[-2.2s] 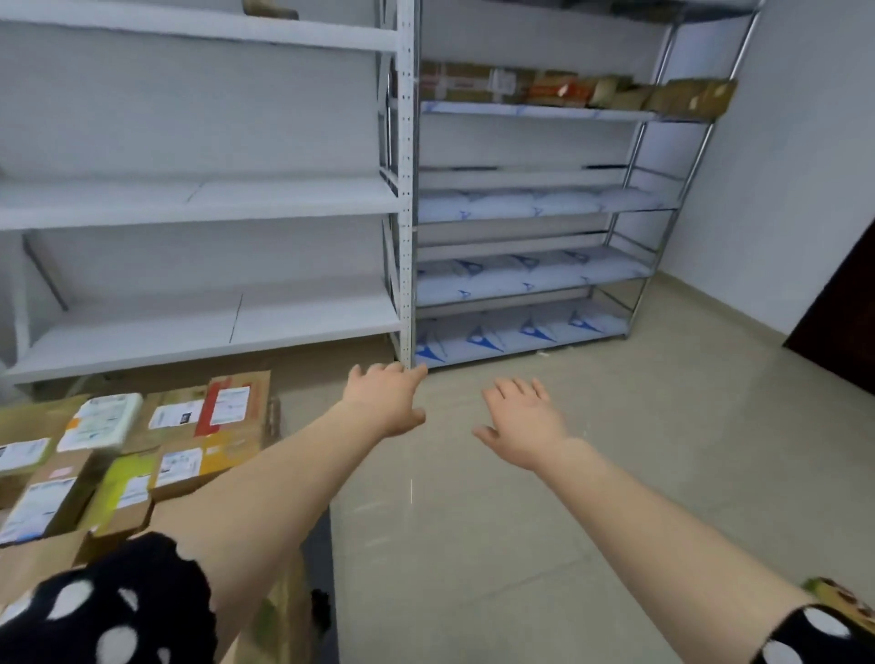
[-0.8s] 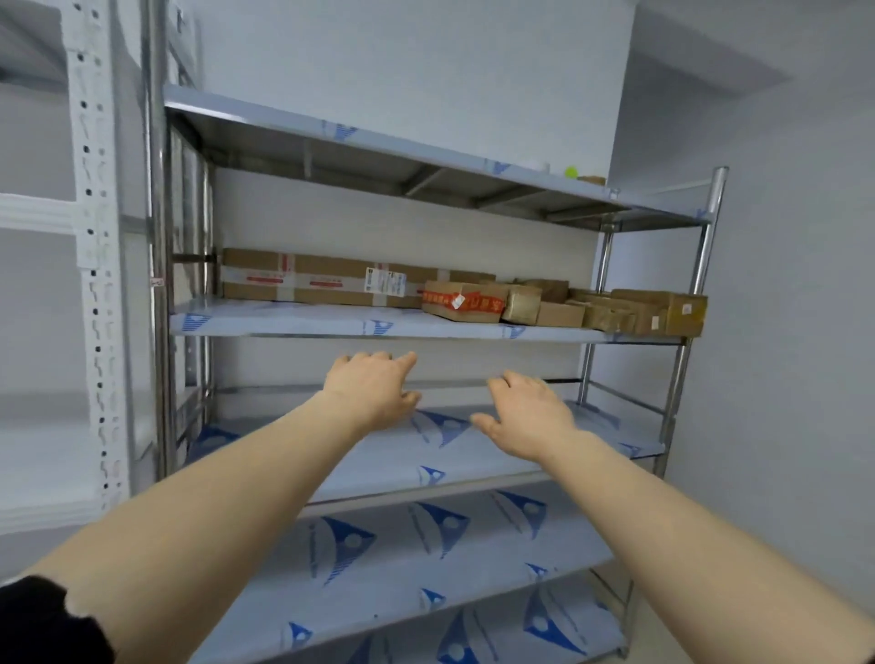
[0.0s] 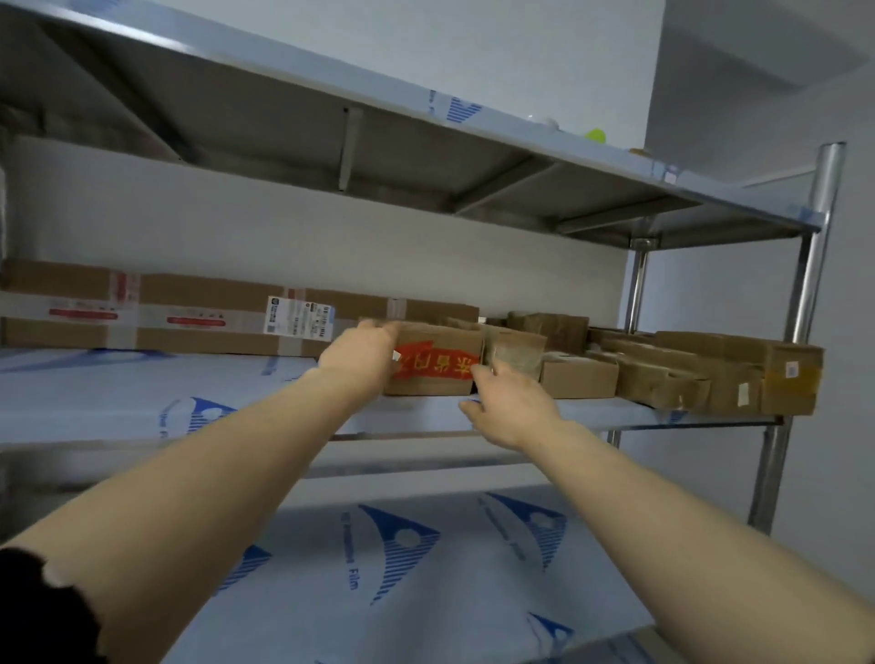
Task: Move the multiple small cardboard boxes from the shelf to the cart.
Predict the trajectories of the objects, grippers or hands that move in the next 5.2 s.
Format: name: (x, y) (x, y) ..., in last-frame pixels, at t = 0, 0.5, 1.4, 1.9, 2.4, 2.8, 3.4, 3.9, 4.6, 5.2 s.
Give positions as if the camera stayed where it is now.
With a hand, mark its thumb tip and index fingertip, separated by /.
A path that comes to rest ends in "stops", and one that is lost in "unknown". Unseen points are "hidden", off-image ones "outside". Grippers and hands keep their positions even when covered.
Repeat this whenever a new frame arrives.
small cardboard box with red tape and blue-white label: (428, 359) (408, 357) (380, 332) outside hidden hidden hidden hidden hidden hidden
left hand: (395, 360)/(398, 324) (387, 348)/(389, 323) (401, 383)/(360, 352) outside unknown
right hand: (459, 396)/(473, 375) (449, 332)/(450, 315) (435, 370)/(437, 357) outside/(135, 651) unknown

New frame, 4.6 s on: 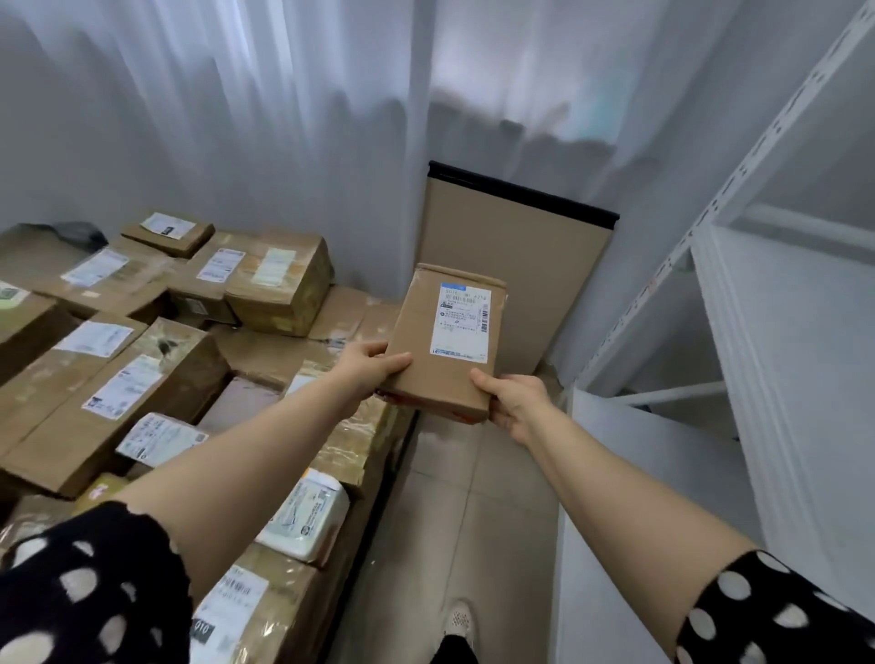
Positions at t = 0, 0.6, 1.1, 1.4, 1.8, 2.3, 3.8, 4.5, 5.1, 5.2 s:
small cardboard box with red tape and blue-white label: (446, 340) (382, 283) (346, 293) (340, 300) stops
left hand: (412, 356)/(399, 349) (350, 292)/(340, 287) (317, 285)/(297, 285) (319, 293)/(286, 285) (310, 298)/(283, 285) (286, 300)/(268, 316) (294, 288)/(304, 315) (324, 277)/(315, 285) (365, 310)/(355, 275) (378, 334)/(371, 291)
right hand: (468, 375)/(478, 375) (397, 299)/(403, 303) (352, 308)/(373, 309) (342, 320)/(363, 321) (355, 299)/(368, 296) (316, 245)/(319, 242) (352, 283)/(362, 271) (363, 274)/(376, 261) (416, 322)/(441, 273) (425, 354)/(453, 293)

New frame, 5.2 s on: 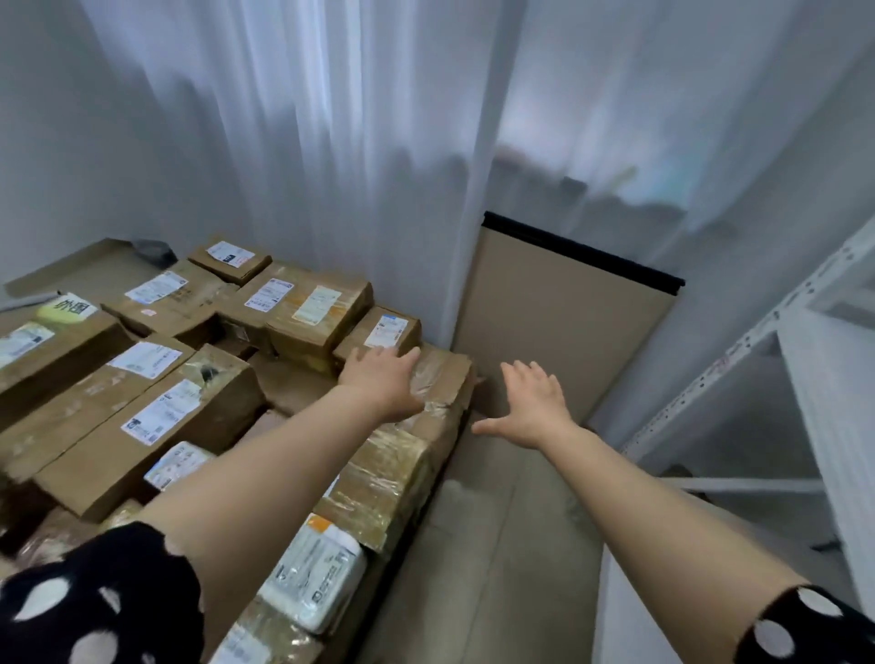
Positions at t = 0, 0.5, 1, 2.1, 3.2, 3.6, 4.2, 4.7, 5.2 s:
left hand: (421, 396)/(418, 347) (401, 634)/(443, 516) unknown
right hand: (469, 423)/(505, 357) outside/(569, 597) unknown

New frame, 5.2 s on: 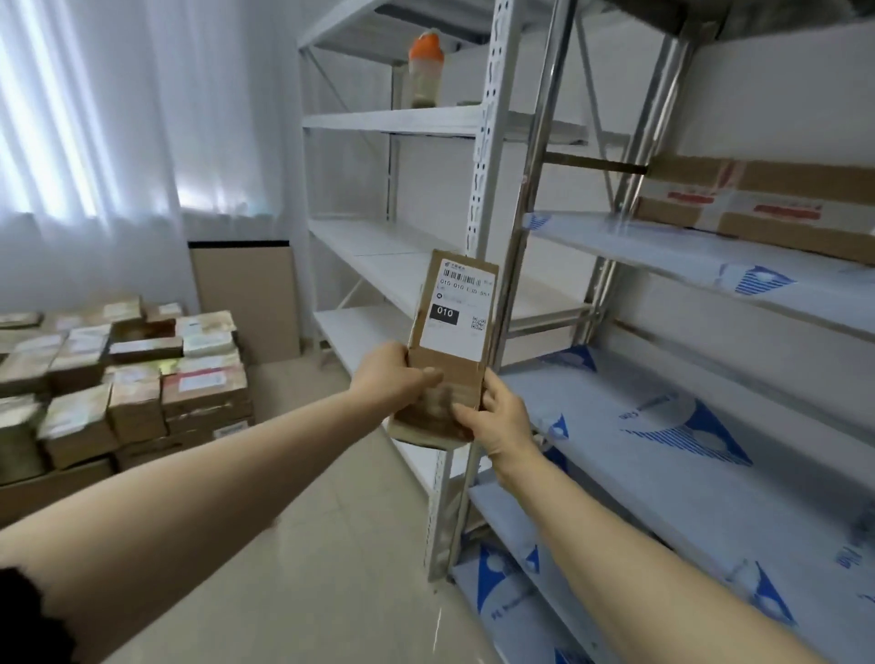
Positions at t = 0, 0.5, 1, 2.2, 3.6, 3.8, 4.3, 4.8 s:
narrow taped cardboard box with 010 label: (448, 345) (318, 315) (304, 289) (265, 262) (204, 313) stops
left hand: (444, 373)/(431, 370) (342, 325)/(310, 327) (323, 288)/(293, 298) (255, 269)/(246, 254) (179, 318)/(168, 321) (182, 320)/(172, 325) (186, 318)/(177, 324) (195, 291)/(182, 291)
right hand: (451, 411)/(457, 366) (347, 372)/(338, 333) (326, 307)/(317, 296) (273, 260)/(275, 265) (220, 307)/(221, 313) (222, 311)/(224, 316) (221, 310)/(230, 316) (228, 282)/(240, 287)

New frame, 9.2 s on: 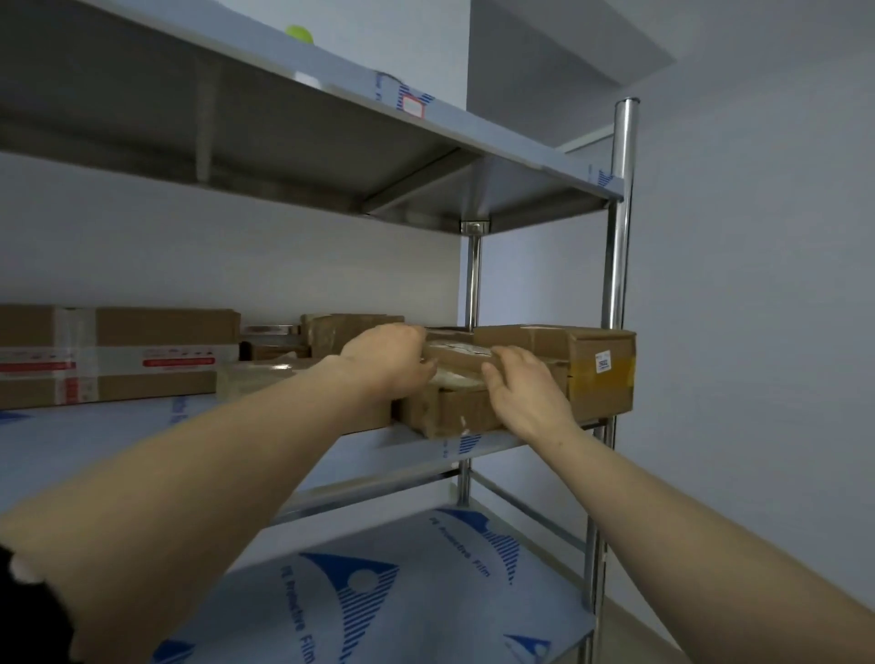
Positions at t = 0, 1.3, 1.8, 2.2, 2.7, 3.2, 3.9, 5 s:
cardboard box with yellow tape and small white sticker: (574, 367) (586, 371) (682, 347) (831, 387) outside hidden hidden hidden
left hand: (436, 357)/(420, 343) (591, 351)/(568, 335) (723, 310)/(666, 299) outside/(824, 315) unknown
right hand: (484, 361)/(491, 342) (632, 314)/(623, 332) (737, 310)/(716, 319) (861, 387)/(829, 385) outside unknown

